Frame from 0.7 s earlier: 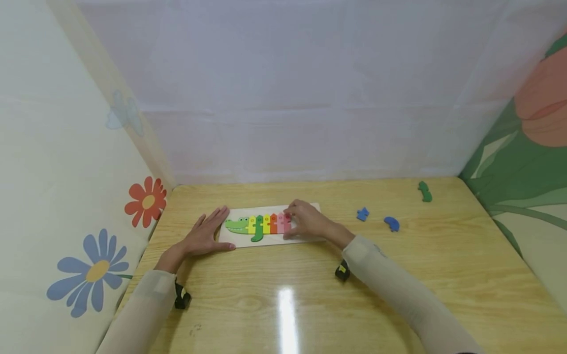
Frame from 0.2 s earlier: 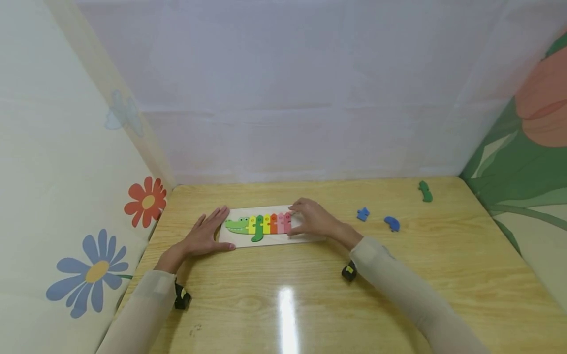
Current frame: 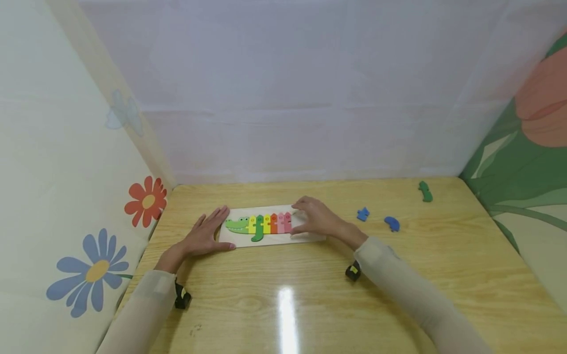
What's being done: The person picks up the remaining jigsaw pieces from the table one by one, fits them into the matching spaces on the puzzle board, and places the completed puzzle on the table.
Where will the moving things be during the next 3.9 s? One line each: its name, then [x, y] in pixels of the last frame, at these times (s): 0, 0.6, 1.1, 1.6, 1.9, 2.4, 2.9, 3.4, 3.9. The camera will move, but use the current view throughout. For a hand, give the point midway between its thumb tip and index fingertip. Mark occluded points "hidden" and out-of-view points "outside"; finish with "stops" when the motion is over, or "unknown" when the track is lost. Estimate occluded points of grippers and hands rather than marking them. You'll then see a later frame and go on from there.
right hand: [281, 220] [291, 217] [301, 213] [312, 212] [318, 210] [331, 209] [343, 208] [351, 209] [364, 207]

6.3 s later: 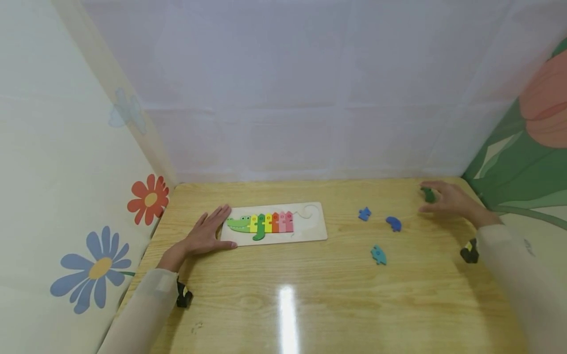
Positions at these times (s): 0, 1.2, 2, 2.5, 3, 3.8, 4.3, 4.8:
dark green crocodile leg puzzle piece: [428, 194] [426, 195] [424, 197] [423, 197] [421, 197] [416, 199] stops

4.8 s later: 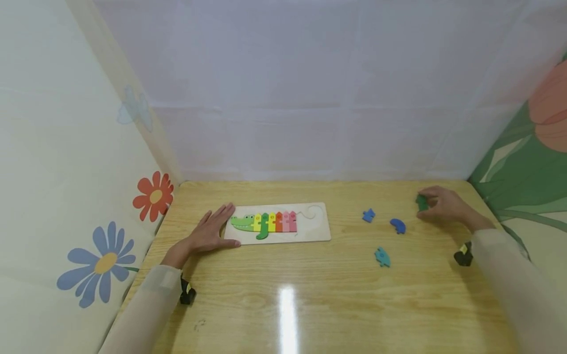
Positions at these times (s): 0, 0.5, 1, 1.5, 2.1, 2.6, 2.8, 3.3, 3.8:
dark green crocodile leg puzzle piece: [422, 203] [420, 201] [415, 200] [403, 199] [391, 202] [385, 206] [382, 206] [374, 210] [364, 210]
right hand: [408, 204] [407, 202] [401, 201] [389, 200] [378, 204] [371, 206] [368, 207] [361, 210] [351, 211]

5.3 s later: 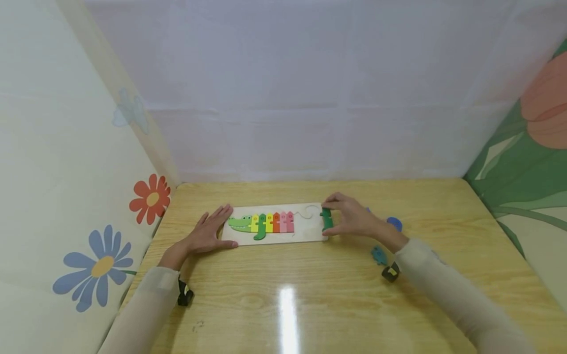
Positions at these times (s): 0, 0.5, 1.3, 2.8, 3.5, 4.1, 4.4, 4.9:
dark green crocodile leg puzzle piece: [327, 219] [318, 223] [307, 223] [298, 223] stops
right hand: [313, 221] [304, 224] [293, 225] [284, 226] stops

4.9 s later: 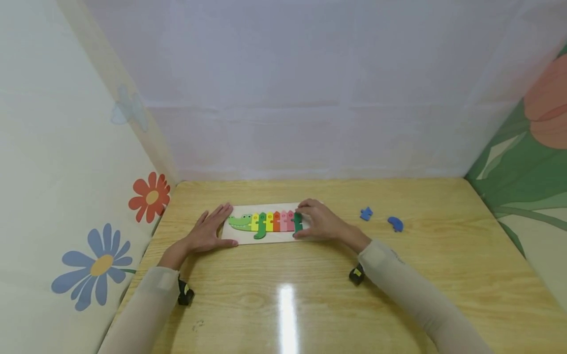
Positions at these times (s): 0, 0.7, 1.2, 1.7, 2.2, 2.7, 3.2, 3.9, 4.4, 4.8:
right hand: [285, 224] [292, 221] [299, 219] [310, 216] [322, 215] [334, 213] [344, 214] [353, 215] [356, 216] [358, 216]

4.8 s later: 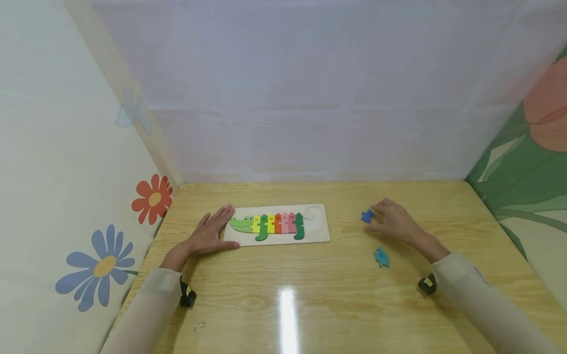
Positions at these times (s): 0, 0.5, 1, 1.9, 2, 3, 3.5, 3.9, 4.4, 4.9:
small blue tabbed puzzle piece: [368, 216] [367, 216] [367, 216] [366, 217] [366, 217] [359, 215] [355, 216] [351, 216] [344, 215] [335, 214]
right hand: [359, 218] [358, 219] [357, 217] [355, 217] [355, 217] [348, 216] [344, 217] [339, 217] [333, 216] [324, 215]

